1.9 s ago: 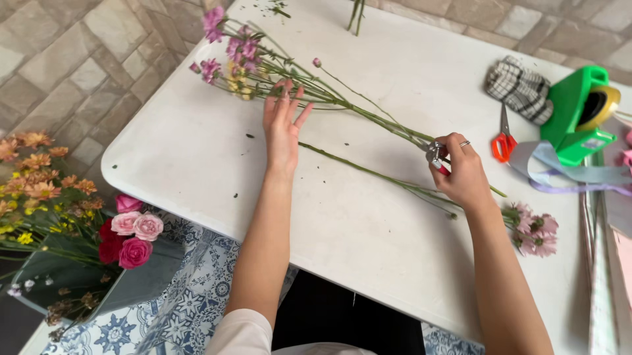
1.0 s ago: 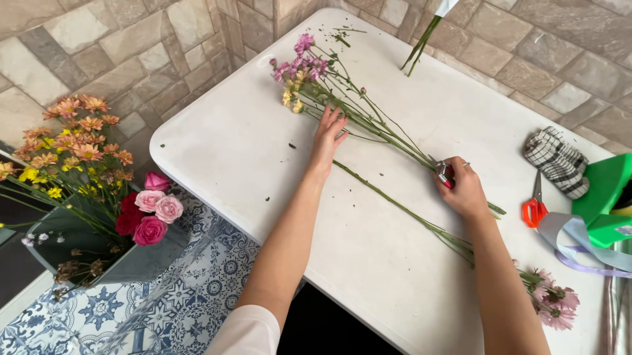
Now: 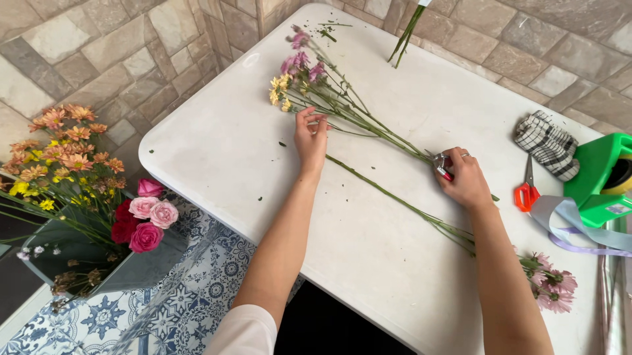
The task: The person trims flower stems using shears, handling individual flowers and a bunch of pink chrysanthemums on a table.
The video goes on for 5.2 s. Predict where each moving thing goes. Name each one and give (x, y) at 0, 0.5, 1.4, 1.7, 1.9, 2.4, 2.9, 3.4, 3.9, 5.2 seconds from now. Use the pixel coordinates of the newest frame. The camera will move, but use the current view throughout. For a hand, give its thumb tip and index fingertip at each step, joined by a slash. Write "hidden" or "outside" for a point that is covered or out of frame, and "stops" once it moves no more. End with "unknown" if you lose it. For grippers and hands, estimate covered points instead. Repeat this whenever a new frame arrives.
red-handled pruning shears: (440, 165) (441, 167) (452, 165) (463, 154) (455, 158) (462, 162) (475, 156) (472, 161) (542, 144) (504, 243)
pale pink chrysanthemum stem: (446, 229) (446, 229) (446, 229) (446, 229) (446, 229) (446, 229) (446, 229) (446, 229) (446, 229) (406, 197)
purple chrysanthemum stem: (363, 113) (379, 109) (385, 101) (383, 106) (365, 119) (375, 127) (377, 111) (372, 122) stops
left hand: (323, 121)/(313, 108) (326, 120)/(317, 107) (380, 101)/(389, 100) (385, 96)/(386, 103) (364, 124)/(369, 119) (392, 149)/(394, 125) (384, 125)/(394, 118) (376, 137)/(398, 124) (387, 160)/(407, 141) (357, 188)/(367, 188)
right hand: (436, 173)/(443, 159) (439, 177)/(439, 159) (453, 176)/(451, 155) (457, 163)/(466, 146) (447, 168)/(458, 152) (451, 170)/(463, 157) (466, 167)/(473, 156) (463, 173)/(474, 159) (521, 151)/(527, 139) (486, 252)/(481, 234)

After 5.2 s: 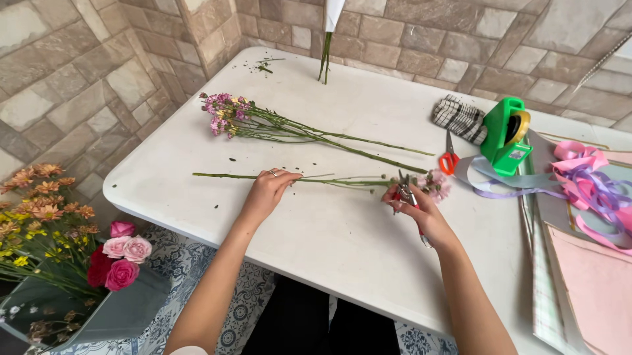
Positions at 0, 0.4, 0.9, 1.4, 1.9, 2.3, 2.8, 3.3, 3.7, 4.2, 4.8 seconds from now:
red-handled pruning shears: (405, 194) (397, 196) (394, 197) (396, 197) (385, 219) (375, 225) (375, 221) (380, 218) (383, 203) (295, 138) (271, 116)
pale pink chrysanthemum stem: (336, 181) (345, 145) (353, 159) (354, 167) (318, 153) (310, 151) (301, 149) (299, 150) (298, 148) (294, 141) (303, 146)
left hand: (291, 181)/(300, 180) (287, 162)/(296, 154) (325, 196)/(326, 188) (356, 213)/(354, 198) (353, 197)/(342, 189) (341, 194)/(330, 176) (292, 134)/(282, 112) (291, 142)/(281, 117) (289, 140)/(278, 116) (293, 144)/(277, 117) (304, 148)/(290, 125)
right hand: (393, 204)/(389, 192) (387, 208)/(382, 196) (385, 209)/(378, 199) (385, 210)/(380, 199) (382, 234)/(367, 222) (367, 235)/(361, 229) (368, 226)/(362, 217) (370, 224)/(363, 209) (379, 207)/(376, 204) (280, 155)/(307, 136) (265, 127)/(293, 108)

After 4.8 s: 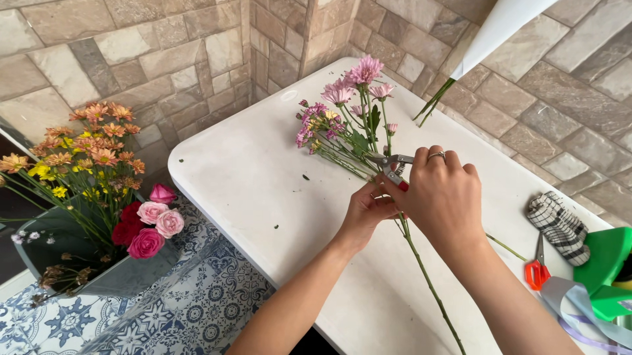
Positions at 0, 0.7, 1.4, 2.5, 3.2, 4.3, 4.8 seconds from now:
red-handled pruning shears: (394, 167) (400, 168) (396, 163) (393, 163) (397, 169) (410, 171) (408, 175)
left hand: (404, 208)/(397, 176) (403, 204)/(397, 188) (406, 204)/(401, 188) (403, 203)/(398, 196) (404, 202)/(398, 191) (406, 203)/(400, 193) (404, 200)/(403, 185)
right hand: (380, 175)/(426, 171) (391, 180)/(435, 172) (389, 175)/(430, 167) (427, 168)/(425, 178) (389, 176)/(429, 175) (399, 176)/(445, 175) (397, 189)/(440, 182)

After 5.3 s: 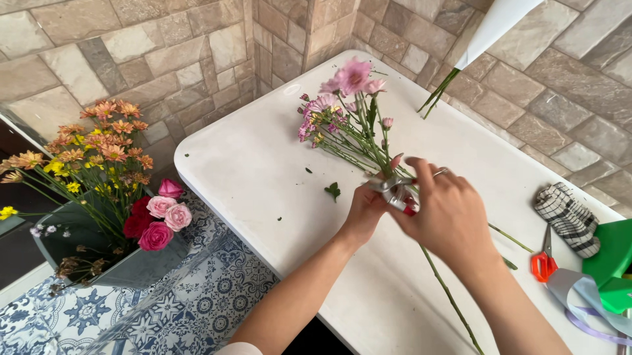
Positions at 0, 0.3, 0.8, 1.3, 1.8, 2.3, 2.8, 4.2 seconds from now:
red-handled pruning shears: (397, 191) (372, 202) (365, 172) (366, 174) (362, 167) (360, 164) (388, 155) (406, 167)
pale pink chrysanthemum stem: (395, 192) (395, 194) (400, 199) (401, 198) (402, 200) (403, 201) (401, 196) (404, 201)
left hand: (401, 195)/(396, 163) (402, 190)/(397, 160) (405, 205)/(401, 178) (409, 205)/(405, 187) (415, 205)/(411, 191) (414, 206)/(410, 193) (412, 203)/(408, 186) (418, 205)/(407, 174)
right hand: (389, 209)/(410, 162) (371, 217)/(385, 159) (368, 193)/(381, 152) (377, 197)/(382, 155) (387, 152)/(378, 152) (385, 173)/(373, 148) (386, 177)/(393, 144) (434, 172)/(432, 173)

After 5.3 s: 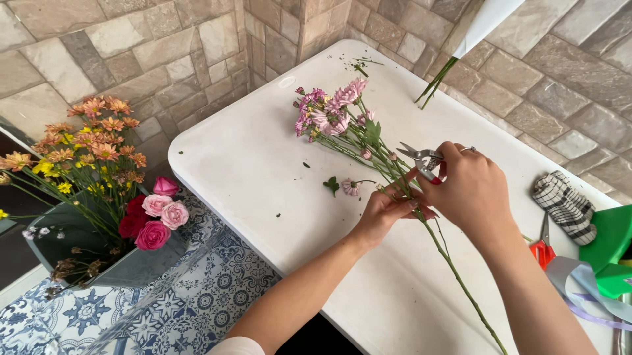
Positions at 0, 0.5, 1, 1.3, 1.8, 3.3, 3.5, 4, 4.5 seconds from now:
red-handled pruning shears: (427, 163) (404, 166) (411, 161) (408, 173) (429, 192) (468, 227) (487, 261) (454, 285) (446, 281)
left hand: (418, 203)/(421, 173) (413, 206)/(415, 200) (423, 203)/(423, 199) (416, 203)/(416, 200) (417, 203)/(417, 199) (411, 192)/(409, 160) (410, 194)/(416, 168) (402, 189)/(403, 163) (407, 192)/(398, 159)
right hand: (419, 178)/(443, 168) (398, 182)/(429, 180) (404, 171)/(437, 175) (402, 186)/(436, 182) (399, 185)/(418, 209) (445, 232)/(459, 225) (472, 265)/(478, 257) (439, 283)/(445, 287) (428, 275)/(436, 276)

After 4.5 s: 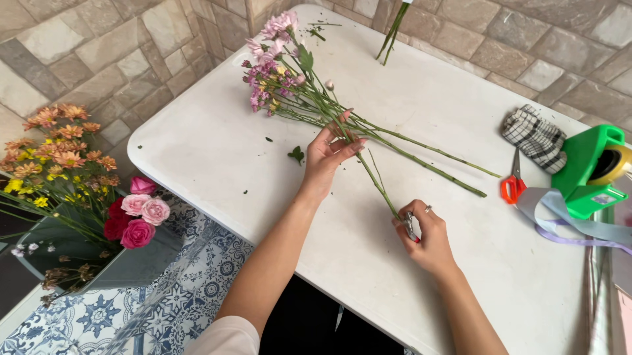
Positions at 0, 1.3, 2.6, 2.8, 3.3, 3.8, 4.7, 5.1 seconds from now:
red-handled pruning shears: (411, 226) (403, 204) (422, 217) (418, 216) (418, 215) (416, 213) stops
pale pink chrysanthemum stem: (357, 155) (357, 152) (352, 150) (351, 149) (347, 142) (349, 138) (346, 143) (346, 142)
left hand: (359, 145)/(347, 113) (358, 141)/(344, 108) (352, 144)/(343, 105) (349, 145)/(344, 110) (341, 134)/(345, 120) (349, 142)/(323, 106) (342, 144)/(329, 105) (341, 144)/(329, 105)
right hand: (395, 223)/(401, 222) (385, 210)/(404, 207) (410, 225)/(405, 218) (403, 223)/(397, 220) (404, 219)/(401, 210) stops

